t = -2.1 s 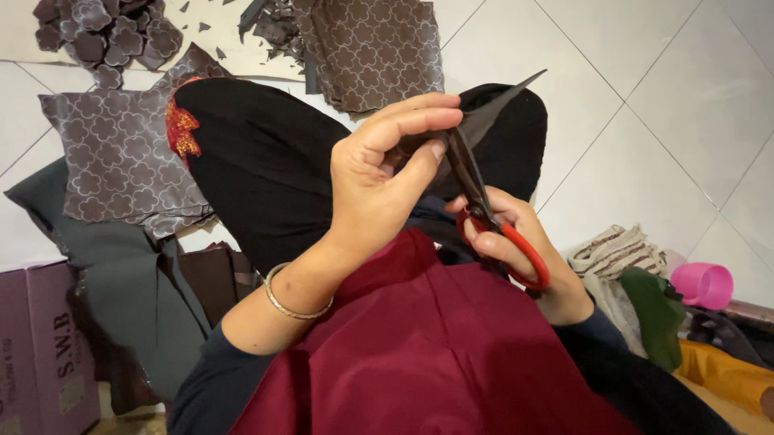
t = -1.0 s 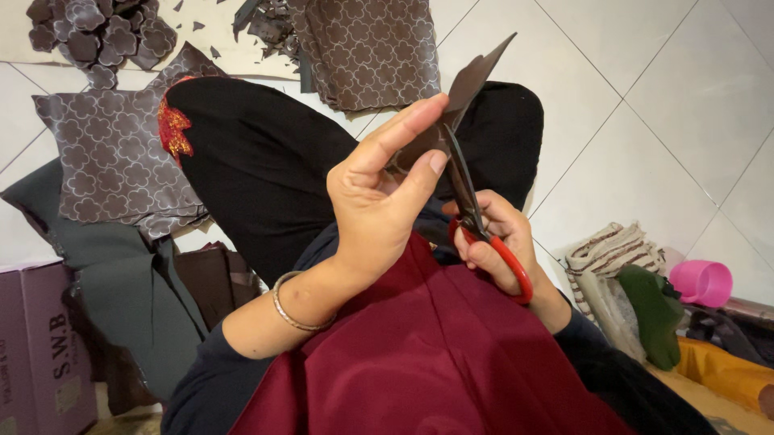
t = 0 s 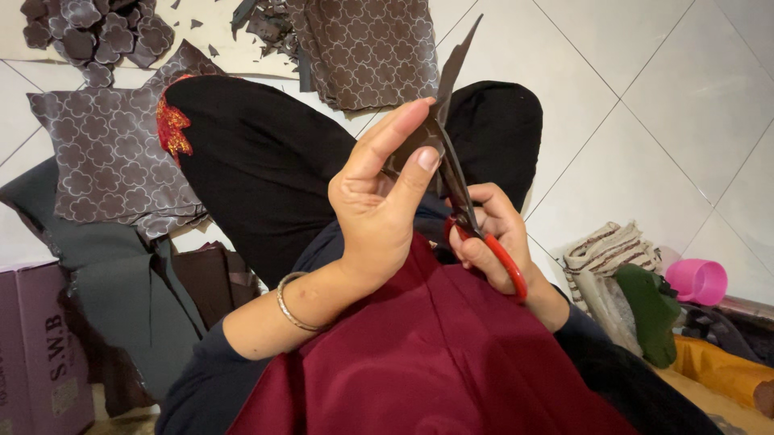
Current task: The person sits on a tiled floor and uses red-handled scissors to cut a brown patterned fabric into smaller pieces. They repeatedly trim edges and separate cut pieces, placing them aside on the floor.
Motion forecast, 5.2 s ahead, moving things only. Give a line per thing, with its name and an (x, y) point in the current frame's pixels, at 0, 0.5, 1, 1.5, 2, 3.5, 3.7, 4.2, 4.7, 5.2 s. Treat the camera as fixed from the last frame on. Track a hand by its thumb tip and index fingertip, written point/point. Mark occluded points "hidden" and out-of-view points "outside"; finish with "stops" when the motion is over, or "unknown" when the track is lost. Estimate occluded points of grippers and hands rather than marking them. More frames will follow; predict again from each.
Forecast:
red-handled scissors: (469, 221) (472, 223) (472, 219) (483, 219) (480, 219) (499, 215) (500, 220) (494, 213) (480, 201) (477, 186)
brown flower-patterned fabric sheet: (433, 121) (434, 123) (416, 107) (439, 119) (439, 117) (440, 117) (439, 111) (441, 104) (437, 94) (458, 109)
left hand: (431, 156)/(418, 117) (429, 163)/(418, 119) (431, 160)/(419, 123) (433, 161)/(428, 120) (434, 158)/(430, 117) (423, 140)/(428, 107) (416, 132)/(424, 104) (422, 129)/(412, 78) (429, 131)/(404, 63) (444, 144)/(432, 67)
right hand: (463, 240)/(455, 201) (474, 246)/(457, 195) (467, 246)/(459, 187) (515, 244)/(464, 183) (504, 240)/(457, 188) (519, 257)/(484, 177) (525, 263)/(475, 177) (527, 247)/(470, 171) (495, 236)/(469, 137) (505, 227)/(470, 116)

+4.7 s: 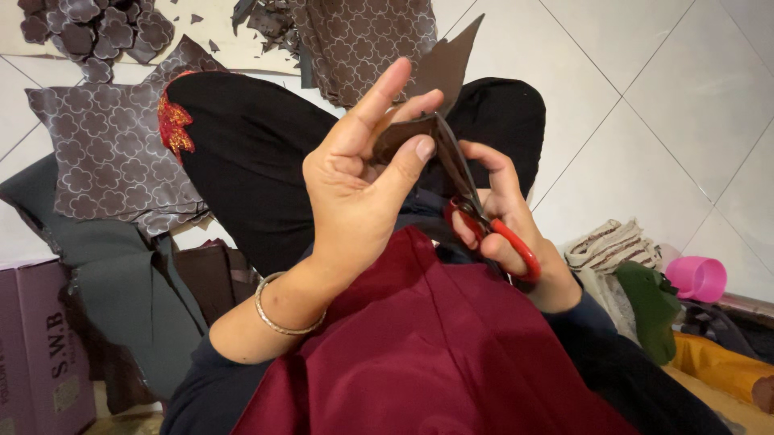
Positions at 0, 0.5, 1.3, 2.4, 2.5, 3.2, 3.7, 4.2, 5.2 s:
red-handled scissors: (476, 210) (473, 197) (466, 190) (464, 188) (464, 188) (475, 178) (466, 177) (467, 178) (475, 203)
brown flower-patterned fabric sheet: (433, 106) (454, 123) (439, 118) (445, 127) (445, 127) (445, 119) (432, 105) (433, 98) (410, 124)
left hand: (425, 144)/(400, 76) (440, 157)/(427, 80) (423, 138)/(404, 65) (427, 139)/(421, 73) (421, 142)/(419, 75) (438, 142)/(420, 64) (419, 126)/(419, 125) (428, 133)/(397, 89) (388, 95)/(383, 117)
right hand: (491, 248)/(466, 145) (501, 241)/(467, 124) (488, 232)/(458, 145) (497, 227)/(454, 147) (498, 230)/(455, 148) (519, 217)/(466, 150) (494, 223)/(465, 148) (495, 219)/(465, 145) (492, 235)/(461, 168)

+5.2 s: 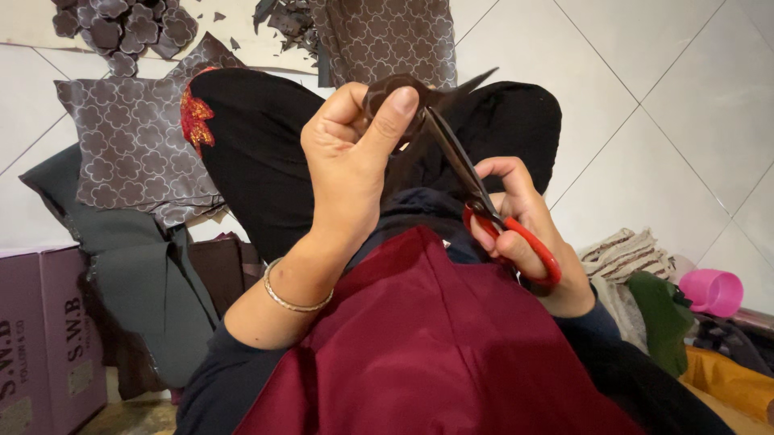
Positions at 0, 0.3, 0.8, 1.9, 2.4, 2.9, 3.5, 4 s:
brown flower-patterned fabric sheet: (426, 128) (435, 144) (436, 141) (451, 154) (451, 155) (452, 161) stops
left hand: (405, 99)/(399, 121) (409, 107)/(414, 117) (402, 108)/(411, 122) (418, 128)/(428, 128) (419, 131)/(428, 135) (423, 136)/(431, 132) stops
right hand: (504, 241)/(474, 174) (511, 240)/(475, 172) (516, 262)/(477, 177) (506, 252)/(475, 178) (507, 254)/(476, 180) (519, 254)/(485, 189) (552, 260)/(478, 190) (547, 250)/(467, 186)

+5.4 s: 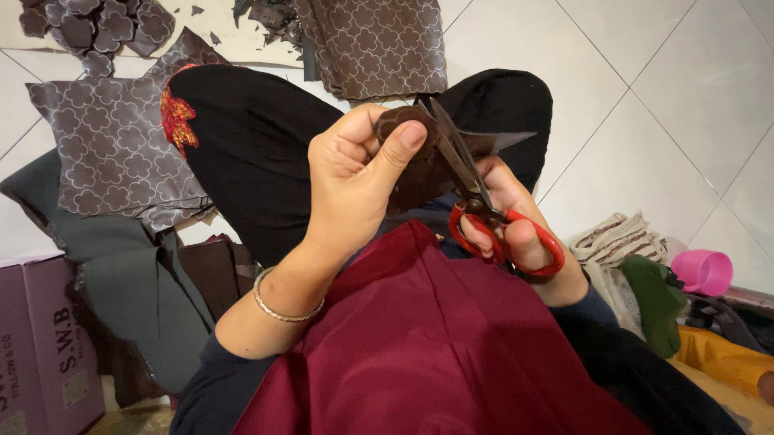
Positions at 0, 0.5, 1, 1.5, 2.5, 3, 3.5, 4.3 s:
red-handled scissors: (483, 205) (482, 202) (473, 208) (477, 204) (507, 179) (512, 203) (501, 217) (522, 189)
brown flower-patterned fabric sheet: (440, 160) (440, 161) (436, 176) (437, 183) (457, 182) (473, 198) (464, 211) (455, 187)
small brown flower-shaped fabric cutout: hidden hidden (409, 143) (407, 148) (382, 150) (333, 145) hidden hidden
left hand: (413, 132)/(424, 132) (413, 132)/(419, 128) (419, 147)/(422, 146) (414, 146)/(421, 144) (381, 158)/(384, 147) (326, 138)/(330, 129) (329, 151)/(337, 132) (427, 204)/(438, 215)
right hand: (533, 232)/(455, 172) (542, 233)/(462, 178) (525, 235)/(444, 171) (525, 234)/(461, 185) (485, 189)/(494, 171) (494, 207)/(488, 190) (483, 219)/(491, 203) (492, 194)/(508, 181)

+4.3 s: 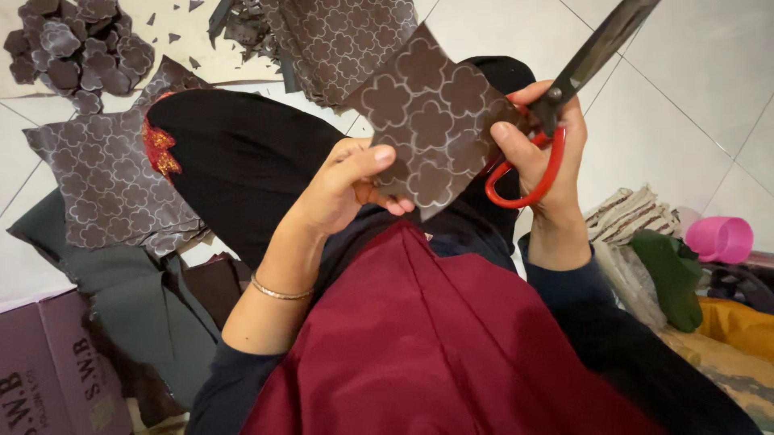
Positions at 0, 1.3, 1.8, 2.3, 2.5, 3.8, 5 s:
red-handled scissors: (548, 109) (582, 145) (590, 136) (629, 202) (646, 214) (486, 184) (451, 173)
brown flower-patterned fabric sheet: (433, 121) (495, 181) (477, 192) (456, 160) (450, 152) (379, 114) (367, 126)
left hand: (384, 152)/(409, 172) (483, 213)/(489, 231) (464, 214)/(458, 223) (453, 191)/(457, 203) (452, 187)/(458, 199) (405, 140)/(410, 136) (407, 158)/(416, 153)
right hand: (497, 128)/(522, 101) (549, 153)/(562, 136) (560, 147)/(570, 131) (650, 185)/(642, 192) (674, 200)/(662, 203) (472, 198)/(471, 181) (467, 219)/(431, 170)

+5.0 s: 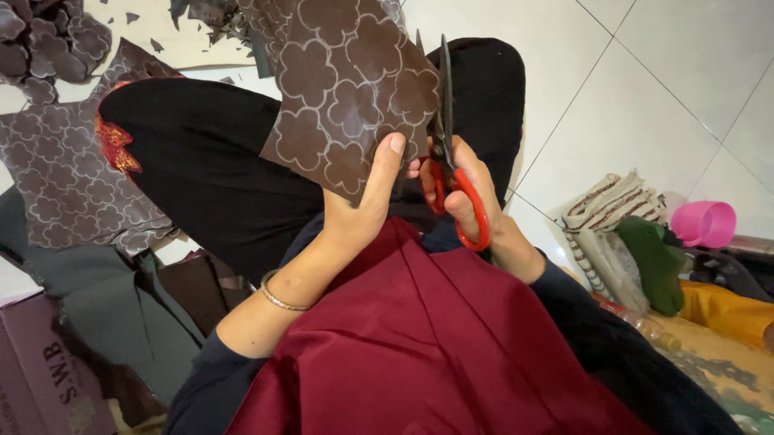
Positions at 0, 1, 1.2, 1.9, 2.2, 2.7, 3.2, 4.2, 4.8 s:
red-handled scissors: (444, 155) (440, 156) (439, 156) (442, 157) (442, 156) (438, 159) (438, 156) (491, 131) (479, 148)
brown flower-patterned fabric sheet: (348, 103) (344, 111) (345, 111) (346, 116) (344, 107) (343, 111) (342, 110) (397, 99) (357, 96)
left hand: (394, 139)/(404, 133) (392, 147)/(403, 145) (392, 148)/(405, 147) (395, 150)/(406, 152) (395, 151)/(405, 152) (392, 154)/(404, 154) (391, 155)/(402, 152) (380, 172)/(393, 176) (398, 154)/(409, 142)
right hand: (462, 206)/(421, 151) (463, 204)/(417, 151) (467, 204)/(418, 151) (467, 207)/(420, 159) (466, 208)/(420, 162) (460, 209)/(416, 164) (461, 198)/(417, 170) (459, 164)/(472, 120) (465, 170)/(498, 126)

